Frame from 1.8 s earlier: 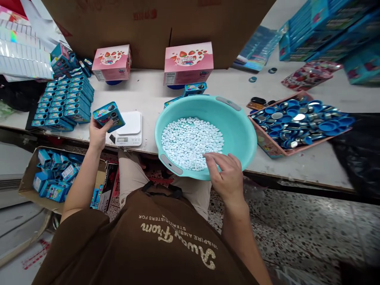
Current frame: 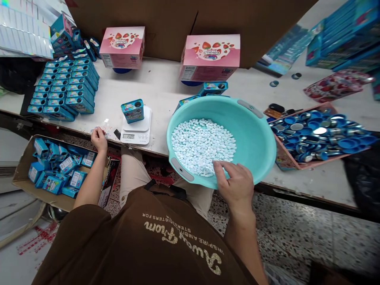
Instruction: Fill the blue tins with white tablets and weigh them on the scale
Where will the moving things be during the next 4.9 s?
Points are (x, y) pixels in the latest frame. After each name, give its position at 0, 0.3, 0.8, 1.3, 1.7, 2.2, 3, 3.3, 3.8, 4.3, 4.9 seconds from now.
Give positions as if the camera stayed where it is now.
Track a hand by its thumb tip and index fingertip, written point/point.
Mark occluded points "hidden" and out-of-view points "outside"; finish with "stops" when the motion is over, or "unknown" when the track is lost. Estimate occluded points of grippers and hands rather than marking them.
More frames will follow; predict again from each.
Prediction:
left hand: (99, 127)/(103, 133) (99, 120)/(104, 126) (105, 118)/(106, 124) stops
right hand: (215, 165)/(210, 165) (199, 159)/(198, 155) (180, 142)/(177, 138) (189, 140)/(188, 137) (193, 133)/(192, 131) (174, 114)/(178, 111) (136, 109)/(134, 106) (136, 110)/(135, 107) (135, 109)/(135, 106) (136, 108)/(134, 105) (192, 120)/(188, 120)

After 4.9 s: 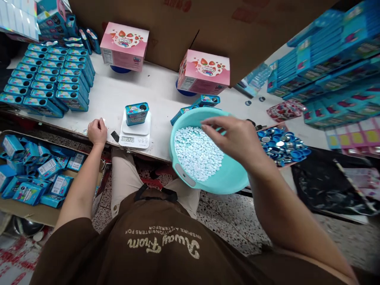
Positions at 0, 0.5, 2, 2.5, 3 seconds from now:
blue tin: (137, 114) (137, 114) (63, 111) (60, 113) (60, 113)
left hand: (101, 120)/(101, 127) (100, 119)/(101, 126) (66, 117)/(64, 104) (98, 108)/(94, 92) (101, 76)/(97, 62)
right hand: (202, 128)/(195, 127) (219, 162)/(214, 161) unknown

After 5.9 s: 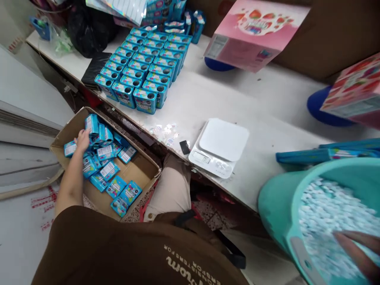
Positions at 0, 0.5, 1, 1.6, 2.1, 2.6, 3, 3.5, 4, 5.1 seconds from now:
blue tin: hidden hidden hidden hidden (139, 160) (148, 167) outside outside outside outside
handful of white tablets: hidden hidden hidden hidden hidden (318, 219) outside outside outside outside
left hand: (86, 131)/(88, 131) (129, 172)/(126, 170) (113, 139)/(102, 136) (140, 168)/(130, 168) (146, 161)/(133, 164) (152, 170)/(131, 169) outside outside outside outside

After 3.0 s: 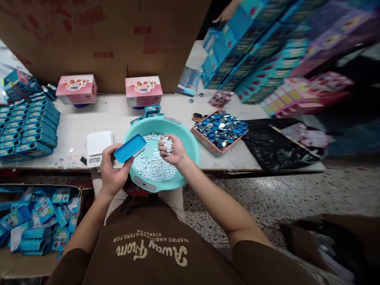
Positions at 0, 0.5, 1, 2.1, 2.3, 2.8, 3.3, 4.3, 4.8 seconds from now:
blue tin: (130, 149) (144, 134) (138, 137) (159, 150) (166, 154) (155, 154) stops
handful of white tablets: (167, 145) (181, 143) (180, 143) (175, 144) (175, 141) (175, 139) (169, 145) (169, 145) hidden
left hand: (131, 158)/(118, 148) (139, 141)/(136, 139) (136, 143)/(134, 139) (171, 163)/(154, 155) (171, 164)/(156, 157) (161, 161)/(152, 151) (163, 161)/(157, 153) (162, 157)/(155, 148) (162, 157)/(155, 145)
right hand: (162, 136)/(164, 139) (179, 135)/(179, 134) (178, 134)/(178, 134) (174, 134)/(174, 135) (172, 130)/(172, 135) (173, 128)/(174, 130) (170, 130)/(169, 136) (170, 123)/(168, 134) (167, 123)/(163, 136)

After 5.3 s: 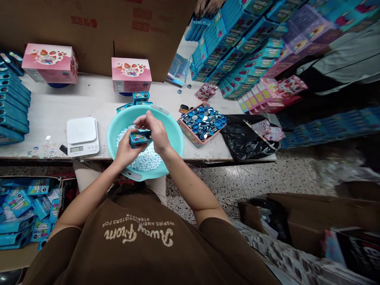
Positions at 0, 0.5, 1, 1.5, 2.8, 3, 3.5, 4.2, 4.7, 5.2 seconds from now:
blue tin: (140, 140) (123, 135) (121, 139) (123, 138) (143, 144) (143, 142) (142, 143) (141, 143) (137, 140) (128, 144)
handful of white tablets: hidden hidden hidden (143, 151) (156, 129) (155, 129) (155, 130) hidden hidden hidden
left hand: (147, 145)/(139, 134) (130, 140)/(119, 130) (127, 142)/(116, 135) (130, 142)/(120, 133) (146, 147)/(141, 137) (146, 147)/(141, 137) (147, 147)/(139, 137) (147, 146)/(139, 136) (145, 145)/(134, 137) (132, 148)/(124, 140)
right hand: (147, 107)/(139, 122) (140, 134)/(140, 137) (123, 163)/(125, 162) (131, 141)/(138, 148) (157, 112)/(154, 119) (156, 113)/(153, 120) (158, 109)/(152, 122) (153, 107)/(149, 120) (161, 109)/(153, 120) (135, 157)/(140, 155)

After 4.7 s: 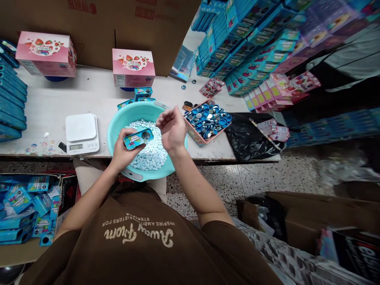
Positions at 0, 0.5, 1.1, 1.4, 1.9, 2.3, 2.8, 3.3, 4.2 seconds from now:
blue tin: (138, 139) (130, 142) (131, 138) (145, 143) (149, 144) (148, 143) (146, 144) (144, 137) (71, 125)
left hand: (147, 145)/(136, 136) (133, 147)/(125, 138) (136, 143)/(126, 133) (146, 148)/(141, 137) (150, 150)/(146, 138) (152, 149)/(148, 136) (151, 149)/(144, 136) (146, 143)/(141, 131) (80, 125)/(67, 116)
right hand: (165, 106)/(156, 118) (136, 156)/(141, 154) (159, 116)/(160, 125) (169, 103)/(163, 117) (167, 107)/(153, 118) (167, 108)/(152, 113) (173, 103)/(159, 117) (162, 122)/(160, 133) (152, 136)/(155, 144)

